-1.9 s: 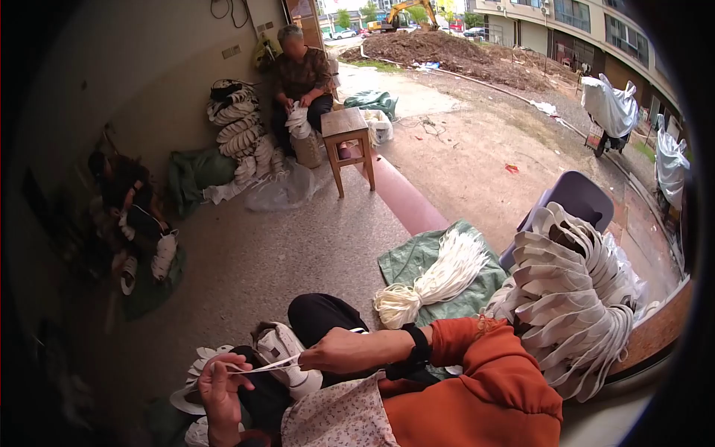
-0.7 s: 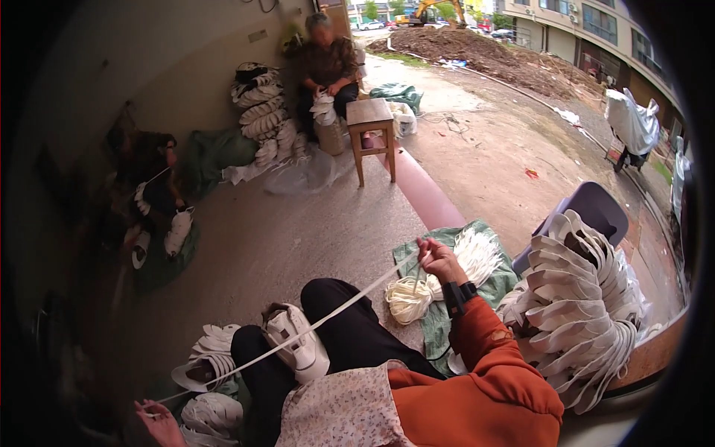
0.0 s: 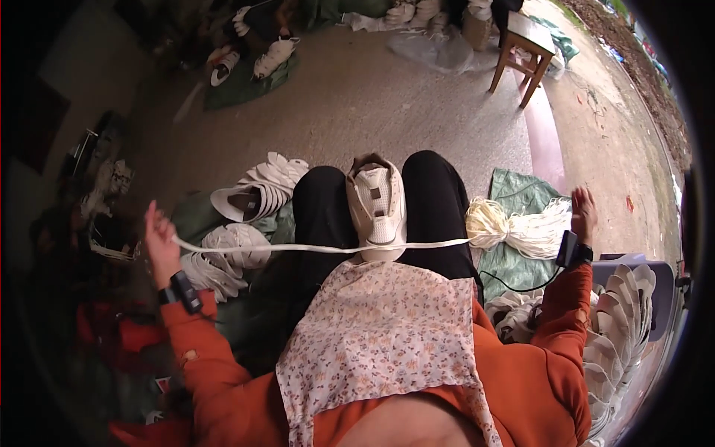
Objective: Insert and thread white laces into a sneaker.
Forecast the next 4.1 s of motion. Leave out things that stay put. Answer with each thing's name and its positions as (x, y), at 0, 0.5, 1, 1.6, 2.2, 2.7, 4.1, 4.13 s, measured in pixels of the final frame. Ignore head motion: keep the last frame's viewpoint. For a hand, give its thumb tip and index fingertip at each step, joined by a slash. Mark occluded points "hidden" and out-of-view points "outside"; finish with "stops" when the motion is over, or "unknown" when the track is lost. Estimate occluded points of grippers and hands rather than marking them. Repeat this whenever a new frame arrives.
white shoelace: (374, 248) (374, 255) (375, 253) (375, 254) (375, 255) (373, 254) (359, 217) (358, 216)
left hand: (147, 213)/(152, 201) (370, 226)/(369, 216) (373, 224)/(368, 218) (373, 224)/(370, 219) (372, 224)/(369, 218) (366, 228)/(362, 217) (225, 222)/(226, 221) (225, 221)/(227, 220)
right hand: (582, 195)/(583, 186) (394, 215)/(392, 212) (393, 221)/(393, 218) (393, 220)/(393, 218) (388, 221)/(387, 218) (381, 220)/(384, 217) (507, 213)/(501, 204) (530, 210)/(524, 200)

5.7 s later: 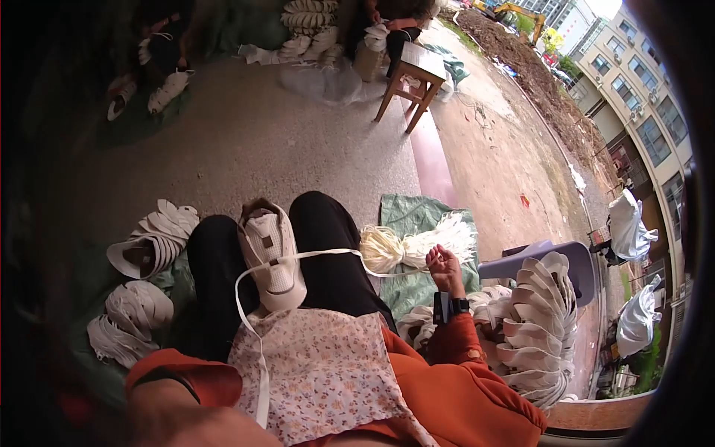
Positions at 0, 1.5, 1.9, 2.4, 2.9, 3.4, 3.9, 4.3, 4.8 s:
right hand: (442, 245)/(439, 244) (469, 224)/(469, 232) (462, 220)/(459, 215) (446, 221)/(446, 218) (491, 230)/(489, 232) (321, 237)/(321, 236) (304, 260)/(306, 260) (299, 259)/(304, 259) (301, 260)/(291, 246)

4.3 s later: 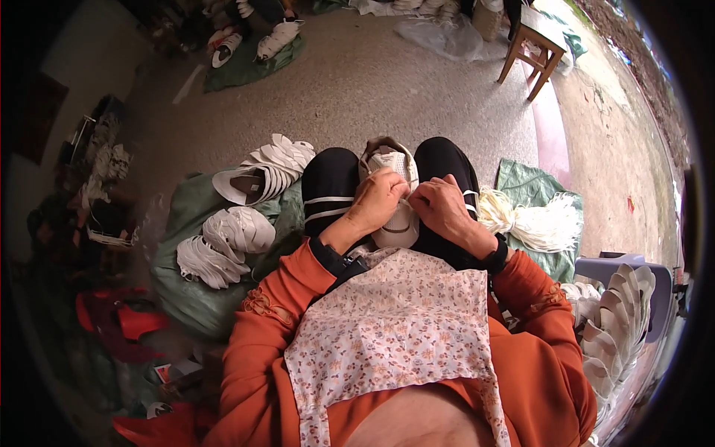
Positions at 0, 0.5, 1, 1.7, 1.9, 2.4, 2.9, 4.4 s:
white shoelace: (404, 201) (389, 202) (391, 202) (391, 202) (371, 222) (375, 221) (371, 227) (414, 208)
left hand: (405, 186)/(403, 188) (369, 211)/(368, 207) (372, 206)/(369, 209) (382, 203)/(381, 183) (379, 210)/(383, 188) (381, 209)/(377, 194) (382, 208)/(373, 201) (408, 196)/(406, 189)
right hand: (416, 203)/(421, 204) (417, 205)/(410, 188) (415, 205)/(415, 191) (411, 206)/(408, 194) (392, 202)/(390, 195) (394, 202)/(387, 197) (392, 201)/(387, 196) (418, 201)/(418, 185)

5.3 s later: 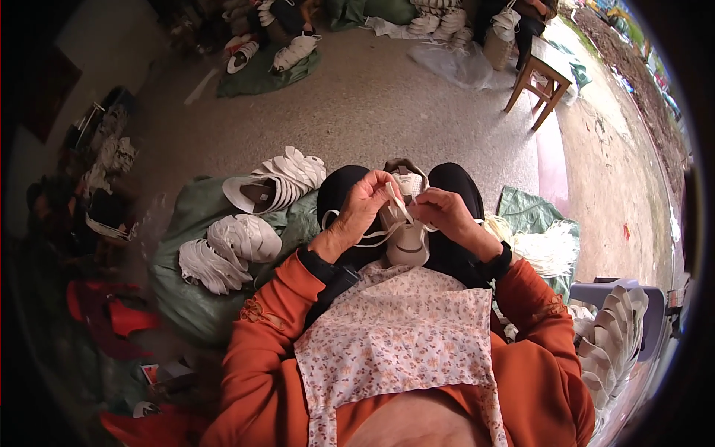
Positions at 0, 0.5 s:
right hand: (415, 211)/(415, 208) (433, 168)/(429, 166)

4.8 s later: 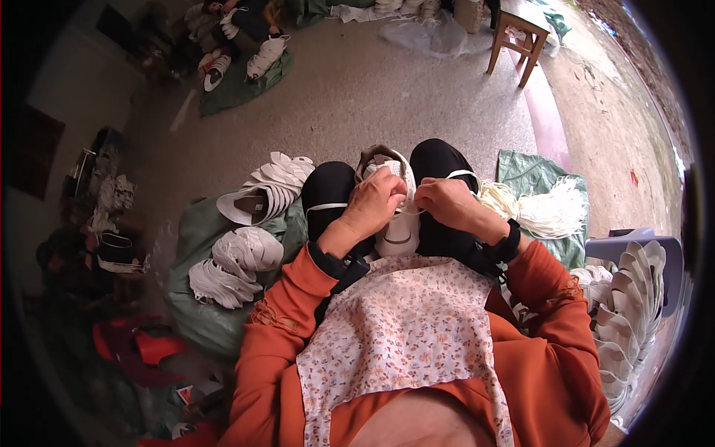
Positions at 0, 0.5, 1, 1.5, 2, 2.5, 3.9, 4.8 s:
white shoelace: (409, 210) (410, 215) (408, 207) (407, 206) (387, 201) (337, 191) (393, 202) (393, 197)
left hand: (400, 195)/(401, 189) (399, 197)/(405, 192) (402, 201)/(409, 192) (406, 199)/(403, 190) (347, 170)/(345, 170) (212, 173)/(205, 159) (386, 203)/(384, 189) (397, 206)/(385, 186)
right hand: (422, 202)/(420, 203) (421, 201)/(421, 199) (422, 203)/(418, 187) (421, 202)/(422, 188) (420, 199)/(417, 187) (417, 196)/(410, 188) (411, 202)/(422, 214) (412, 207)/(413, 216)

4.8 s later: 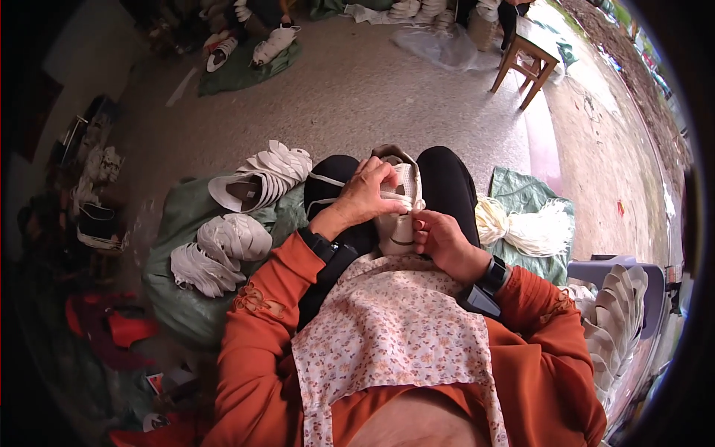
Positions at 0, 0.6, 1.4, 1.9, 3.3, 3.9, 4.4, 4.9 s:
white shoelace: (398, 198) (398, 197) (376, 200) (370, 195) (278, 209) (284, 225) (318, 213) (388, 204)
left hand: (401, 207)/(392, 185) (395, 197)/(385, 183) (355, 146)/(349, 143) (340, 179)/(353, 185) (60, 211)/(62, 203) (147, 180)/(159, 175) (377, 210)/(372, 214) (386, 206)/(383, 183)
right hand: (416, 210)/(416, 218) (419, 203)/(418, 206) (415, 207)/(411, 215) (407, 185)/(415, 185) (410, 201)/(402, 199) (402, 210)/(400, 207) (402, 224)/(397, 217) (402, 211)/(398, 202)

